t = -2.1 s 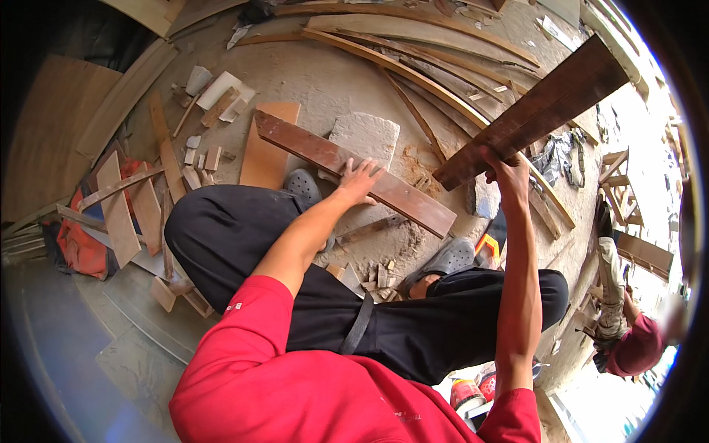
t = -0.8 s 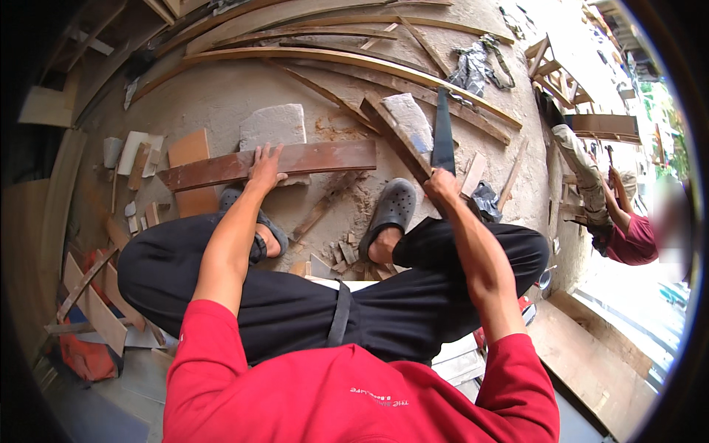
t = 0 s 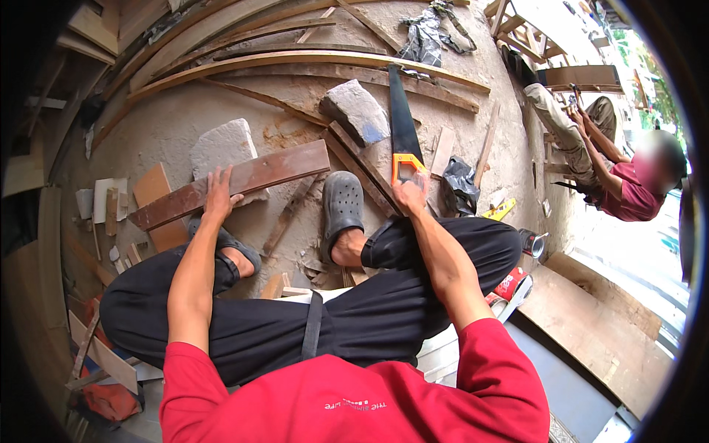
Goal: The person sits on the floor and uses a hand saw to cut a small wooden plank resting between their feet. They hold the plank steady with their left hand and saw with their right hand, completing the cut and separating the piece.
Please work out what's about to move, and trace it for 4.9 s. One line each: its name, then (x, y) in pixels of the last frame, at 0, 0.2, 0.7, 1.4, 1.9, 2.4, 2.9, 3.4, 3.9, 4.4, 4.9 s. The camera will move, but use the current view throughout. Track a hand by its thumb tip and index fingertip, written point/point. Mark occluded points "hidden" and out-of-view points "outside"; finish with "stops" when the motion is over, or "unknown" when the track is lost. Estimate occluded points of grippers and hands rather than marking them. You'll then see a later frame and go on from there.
hand saw with orange handle: (404, 135) (404, 135) (410, 133) (422, 137) (420, 155) (361, 114) (365, 141) (342, 126) (318, 195) (315, 175) (312, 175)
left hand: (239, 199)/(230, 166) (239, 199)/(230, 167) (249, 191)/(241, 158) (241, 218)/(226, 188) (239, 255)/(222, 231) (247, 252)/(225, 228) (249, 246)/(228, 224) (226, 217)/(225, 218) (211, 209)/(201, 204) (236, 194)/(224, 187) (233, 193)/(222, 189)
right hand: (396, 185)/(404, 189) (408, 180)/(426, 175) (416, 177)/(420, 167) (435, 193)/(438, 187) (435, 219)/(447, 214) (377, 214)/(395, 196) (392, 248)/(403, 228) (402, 170)/(398, 175) (361, 173)/(364, 195) (345, 149)/(362, 164) (336, 158)/(354, 154)

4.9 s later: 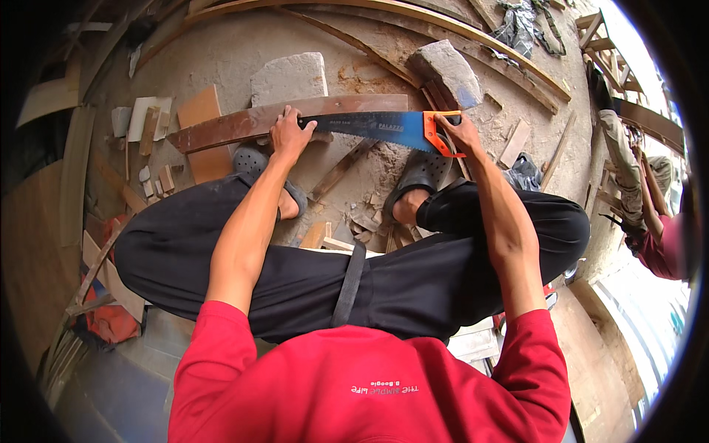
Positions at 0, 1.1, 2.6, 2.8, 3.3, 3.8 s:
hand saw with orange handle: (397, 127) (381, 129) stops
right hand: (436, 117)/(450, 120) (423, 122)/(439, 124) (426, 118)/(435, 119) (425, 119)/(436, 120) (424, 118)/(434, 119) (424, 116)/(438, 115)

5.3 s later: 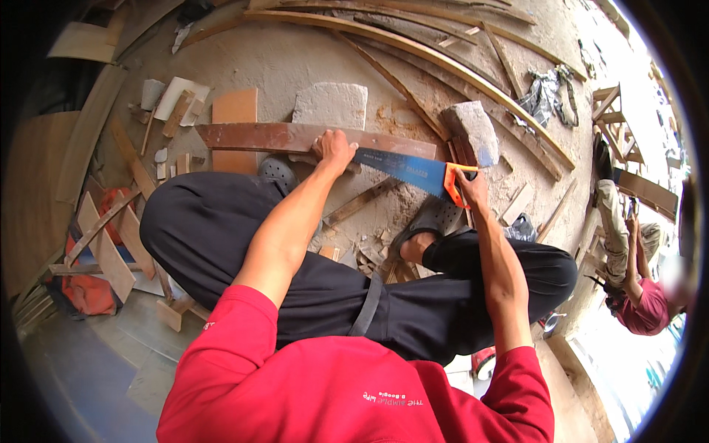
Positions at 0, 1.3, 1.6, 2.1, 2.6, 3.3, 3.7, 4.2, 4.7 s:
hand saw with orange handle: (421, 172) (416, 177) (417, 174) (418, 171) (487, 170) (512, 163) (517, 161) (516, 170) (504, 198)
left hand: (357, 146)/(340, 143) (352, 183)/(344, 154) (354, 177)/(349, 151) (345, 165)/(340, 153) (303, 160)/(296, 160) (387, 170)/(376, 143) (401, 166)/(384, 135) (399, 166)/(379, 134) (389, 171)/(370, 136)
right hand: (456, 170)/(468, 173) (430, 212)/(439, 164) (432, 200)/(438, 159) (440, 200)/(446, 162) (485, 204)/(512, 184) (509, 187)/(532, 174) (512, 181)/(535, 174) (505, 185)/(517, 186) (489, 202)/(491, 196)

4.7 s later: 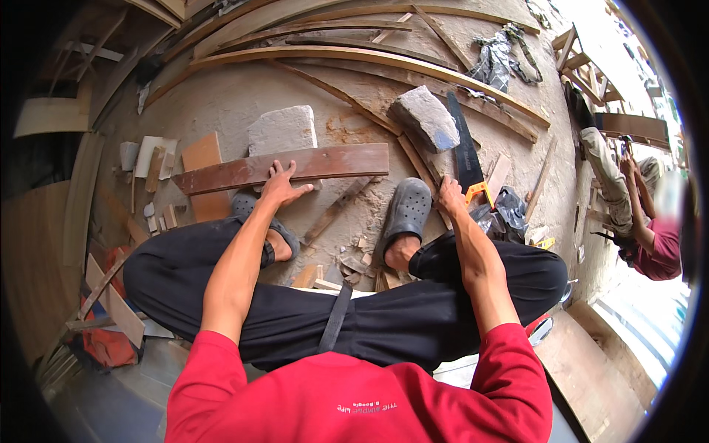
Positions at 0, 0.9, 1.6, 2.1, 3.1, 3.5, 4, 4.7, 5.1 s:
dark brown wooden strip: (422, 175) (446, 113) (420, 91) (470, 111) (492, 127) (449, 93) (396, 58) (379, 74) (366, 69)
dark brown wooden strip: (430, 169) (462, 112) (437, 96) (479, 118) (507, 136) (466, 102) (416, 60) (403, 72) (391, 56)
left hand: (312, 189)/(291, 161) (291, 221)/(265, 191) (310, 206)/(304, 186) (381, 212)/(385, 212) (322, 197)/(315, 180) (306, 197)/(293, 167) (316, 167)/(306, 142) (388, 152)/(390, 125) (379, 134)/(375, 114)
right hand: (442, 190)/(444, 182) (421, 194)/(448, 160) (358, 182)/(380, 127) (453, 161)/(467, 119) (467, 174)/(496, 148) (402, 138)/(442, 112) (344, 94)/(386, 73) (348, 156)/(404, 101) (345, 187)/(364, 89)

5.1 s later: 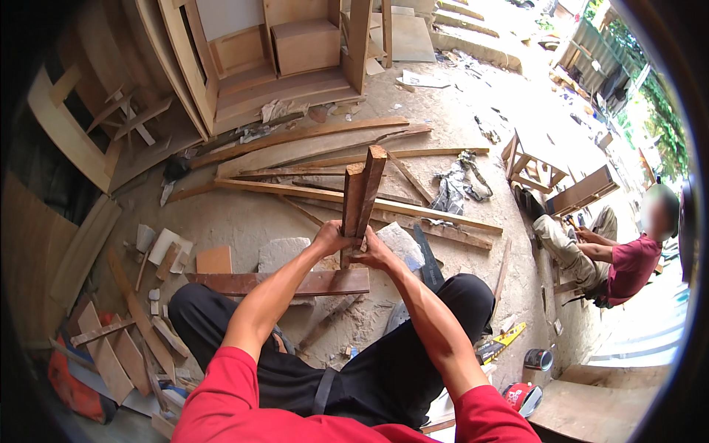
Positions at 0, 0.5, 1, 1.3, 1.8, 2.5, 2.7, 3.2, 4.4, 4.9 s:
dark brown wooden strip: (351, 213) (346, 212) (334, 210) (327, 209) (323, 213) (315, 214) (316, 209) (314, 213) (341, 216) (347, 220)
dark brown wooden strip: (366, 204) (369, 202) (351, 208) (347, 207) (342, 208) (329, 202) (332, 195) (329, 201) (360, 215) (364, 222)
left hand: (358, 242)/(356, 234) (353, 246)/(352, 236) (345, 244)/(340, 236) (343, 244)/(335, 236) (346, 247)/(339, 238) (336, 244)/(331, 234) (337, 243)/(331, 233) (335, 242)/(331, 232) (344, 247)/(341, 237) (349, 244)/(348, 235)
right hand: (345, 260)/(353, 223) (344, 254)/(346, 245) (341, 259)/(339, 253) (342, 262)/(339, 253) (351, 260)/(344, 253) (340, 284)/(335, 274) (338, 281)/(335, 273) (338, 282)/(338, 272) (344, 255)/(346, 249) (353, 256)/(351, 247)

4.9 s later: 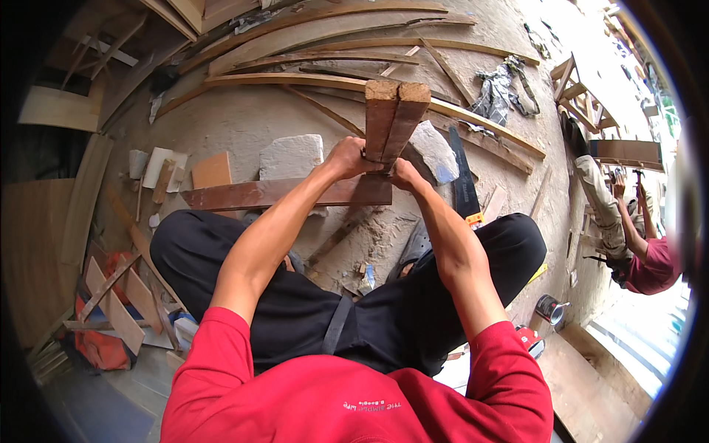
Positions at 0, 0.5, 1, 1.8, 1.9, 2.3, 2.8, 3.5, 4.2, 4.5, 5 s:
dark brown wooden strip: (377, 130) (381, 125) (368, 117) (270, 144) (266, 150) (257, 146) (260, 149) (268, 144) (320, 134) (422, 211) (445, 206)
dark brown wooden strip: (401, 131) (402, 127) (413, 121) (400, 128) (399, 122) (401, 111) (397, 115) (398, 118) (394, 125) (433, 185) (446, 194)
left hand: (379, 167)/(377, 153) (384, 167)/(383, 154) (372, 162)/(373, 146) (308, 186)/(309, 169) (305, 189)/(305, 172) (295, 188)/(297, 172) (295, 192)/(297, 176) (299, 191)/(301, 172) (365, 160)/(357, 155) (444, 227)/(437, 230) (458, 223)/(453, 224)
right hand: (381, 179)/(380, 164) (385, 183)/(382, 172) (386, 187)/(384, 176) (390, 192)/(387, 182) (387, 192)/(385, 183) (384, 190)/(383, 183) (382, 192)/(380, 185) (384, 191)/(383, 183) (438, 219)/(443, 212) (462, 257)/(466, 250) (478, 243)/(479, 242)

